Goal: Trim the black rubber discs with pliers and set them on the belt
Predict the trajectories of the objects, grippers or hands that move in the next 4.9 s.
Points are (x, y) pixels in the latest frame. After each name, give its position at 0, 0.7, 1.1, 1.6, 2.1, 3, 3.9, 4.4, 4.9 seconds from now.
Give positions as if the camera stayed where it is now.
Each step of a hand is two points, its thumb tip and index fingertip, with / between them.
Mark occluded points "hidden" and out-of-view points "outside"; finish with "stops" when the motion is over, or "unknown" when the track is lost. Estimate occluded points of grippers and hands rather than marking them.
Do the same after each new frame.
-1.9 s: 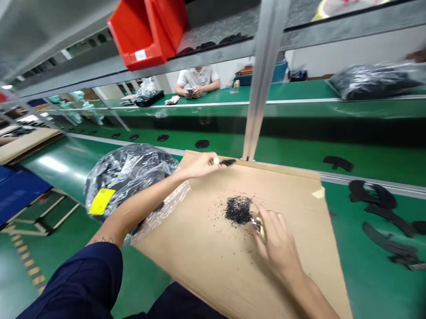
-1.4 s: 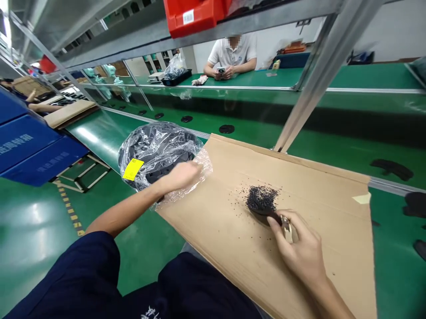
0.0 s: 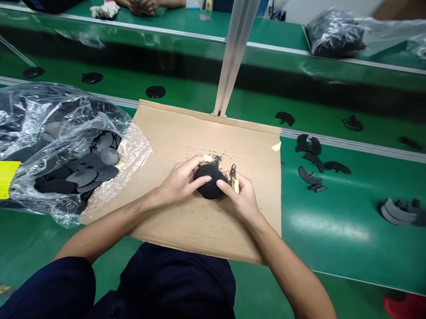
yellow-handled cutting pliers: (234, 179) (231, 182) (231, 189) (228, 193) (230, 191) (222, 189) (227, 180) (219, 192) (224, 180)
curved black rubber piece: (216, 185) (214, 183) (209, 183) (205, 183) (207, 183) (202, 185) (202, 172) (208, 180) (206, 180)
black oval rubber disc: (209, 180) (208, 180) (206, 182) (204, 183) (206, 183) (201, 186) (200, 172) (207, 179) (205, 177)
left hand: (210, 175)/(215, 161) (209, 175)/(214, 168) (211, 185)/(214, 174) (210, 186)/(214, 178) (210, 186)/(216, 177) (209, 191)/(211, 184) (205, 174)/(205, 166) (200, 176)/(211, 172) (197, 172)/(208, 169)
right hand: (216, 178)/(222, 181) (215, 177)/(218, 180) (216, 184)/(215, 183) (214, 188)/(211, 185) (214, 187)/(214, 185) (217, 184)/(214, 180) (219, 180)/(221, 174) (222, 182)/(215, 182) (224, 180)/(218, 168)

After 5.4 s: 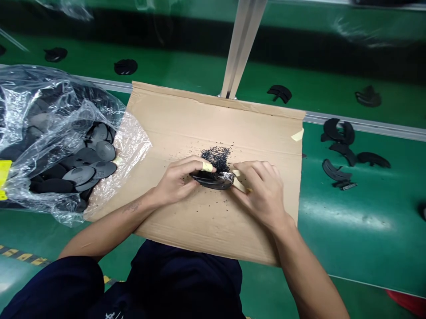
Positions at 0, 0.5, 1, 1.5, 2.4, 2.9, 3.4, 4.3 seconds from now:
yellow-handled cutting pliers: (234, 179) (234, 180) (231, 181) (231, 184) (241, 173) (220, 190) (229, 180) (218, 185)
curved black rubber piece: (212, 182) (212, 183) (212, 186) (212, 188) (209, 171) (208, 178) (200, 86) (170, 79)
black oval rubber disc: (210, 179) (211, 181) (211, 183) (211, 186) (208, 170) (207, 176) (200, 86) (170, 79)
curved black rubber piece: (280, 92) (280, 92) (280, 92) (280, 92) (280, 92) (280, 92) (280, 92) (294, 92)
left hand: (203, 173)/(216, 170) (205, 175)/(216, 173) (206, 177)/(216, 175) (207, 180)/(218, 177) (205, 171)/(213, 162) (205, 171)/(216, 168) (199, 79)/(202, 83) (276, 104)/(271, 98)
right hand: (231, 178)/(231, 166) (232, 177)/(232, 167) (231, 177)/(230, 167) (237, 176)/(231, 170) (239, 173)/(237, 164) (221, 187)/(221, 182) (234, 179)/(229, 169) (230, 184)/(222, 178)

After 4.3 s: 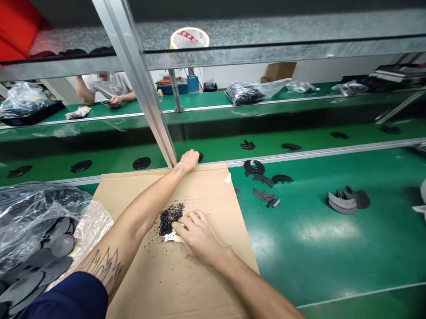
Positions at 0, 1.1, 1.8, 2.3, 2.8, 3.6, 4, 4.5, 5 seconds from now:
yellow-handled cutting pliers: (173, 237) (179, 222) (183, 218) (183, 222) (178, 232) (176, 238) (176, 239) (182, 226) (179, 231)
curved black rubber piece: (200, 157) (132, 236) (137, 232) (135, 230) (131, 233) (124, 236) (124, 237) (118, 234) (122, 235)
black oval rubber disc: hidden (57, 230) (161, 227) (160, 229) (157, 235) (153, 240) (153, 241) (146, 238) (149, 239)
left hand: (204, 160)/(201, 158) (62, 235)/(57, 223) (159, 223)/(152, 223) (158, 224)/(160, 215) (160, 235)/(163, 228) (155, 243)/(157, 228) (156, 241)/(157, 231) stops
right hand: (184, 232)/(175, 228) (165, 224)/(172, 218) (166, 224)/(177, 222) (165, 226)/(176, 224) (168, 233)/(168, 229) (166, 239)/(164, 237) (165, 240)/(164, 238) (174, 227)/(170, 223) (176, 229)/(171, 226)

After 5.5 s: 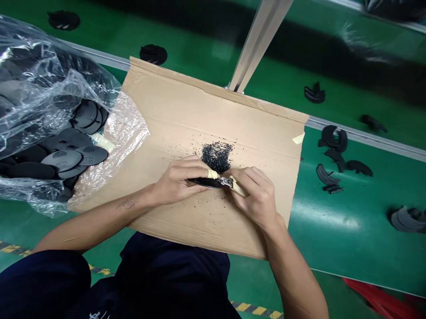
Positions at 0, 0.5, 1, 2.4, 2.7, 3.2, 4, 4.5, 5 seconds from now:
yellow-handled cutting pliers: (232, 184) (233, 183) (238, 175) (239, 188) (235, 190) (243, 180) (233, 183) stops
curved black rubber piece: (206, 183) (204, 178) (206, 173) (212, 180) (211, 182) (214, 184) (214, 186) (215, 187) (214, 183)
black oval rubber disc: (204, 183) (202, 178) (204, 173) (210, 177) (209, 180) (212, 182) stops
left hand: (216, 187)/(219, 179) (217, 187)/(219, 176) (215, 176)/(218, 169) (203, 172)/(219, 170) (206, 174)/(219, 172) (209, 176)/(220, 173) (211, 179)/(221, 175) (212, 183)/(220, 179) (214, 187)/(220, 178)
right hand: (228, 178)/(223, 175) (234, 177)/(223, 176) (233, 175)/(229, 168) (231, 180)/(229, 178) (230, 183)/(227, 182) (240, 174)/(234, 172) (234, 176)/(228, 171) (235, 176)/(228, 172) (234, 177)/(225, 177)

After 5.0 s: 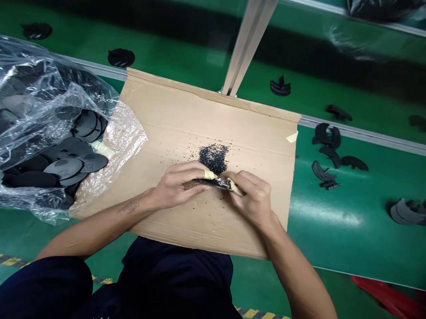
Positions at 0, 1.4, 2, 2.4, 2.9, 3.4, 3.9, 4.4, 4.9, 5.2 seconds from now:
yellow-handled cutting pliers: (230, 185) (225, 193) (229, 188) (213, 190) (207, 195) (207, 193) (257, 176) (251, 171) stops
curved black rubber piece: (212, 184) (211, 181) (188, 66) (162, 67) stops
black oval rubber disc: (210, 183) (210, 181) (188, 66) (162, 67) stops
curved black rubber piece: (280, 87) (280, 87) (280, 87) (280, 87) (277, 89) (283, 91) (229, 174) (221, 171) stops
left hand: (211, 187)/(216, 178) (211, 180)/(218, 176) (186, 56)/(191, 61) (225, 90)/(223, 93) (281, 97)/(279, 89) (292, 86)/(288, 85) (232, 170)/(226, 154) (102, 123)/(102, 114) (79, 93)/(76, 85) (110, 124)/(104, 110)
right hand: (231, 177)/(222, 177) (228, 183)/(222, 183) (233, 180)/(225, 176) (222, 187)/(219, 184) (214, 195)/(214, 190) (216, 191)/(214, 187) (242, 171)/(237, 173) (230, 168)/(234, 175) stops

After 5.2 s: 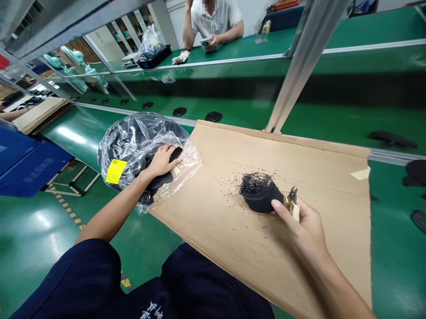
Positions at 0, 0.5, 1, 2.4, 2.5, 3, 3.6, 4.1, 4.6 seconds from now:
yellow-handled cutting pliers: (293, 205) (291, 205) (291, 207) (281, 215) (282, 215) (280, 217) stops
curved black rubber piece: (262, 198) (260, 197) (261, 200) (260, 207) stops
black oval rubber disc: (175, 155) (176, 170) (190, 183) (252, 201) stops
small dark grey oval disc: hidden (188, 171) (195, 184) (195, 173) stops
left hand: (178, 155)/(177, 146) (184, 173)/(187, 164) (198, 181)/(197, 180) (256, 200)/(260, 186) (256, 200)/(259, 186) (255, 200)/(258, 193) (254, 201)/(255, 198) stops
right hand: (270, 196)/(275, 206) (270, 197)/(276, 206) (268, 197)/(279, 210) (262, 205)/(263, 209) (262, 205)/(263, 210) (260, 207)/(264, 211) (261, 208)/(263, 211) (262, 208)/(263, 212) (262, 209)/(265, 214)

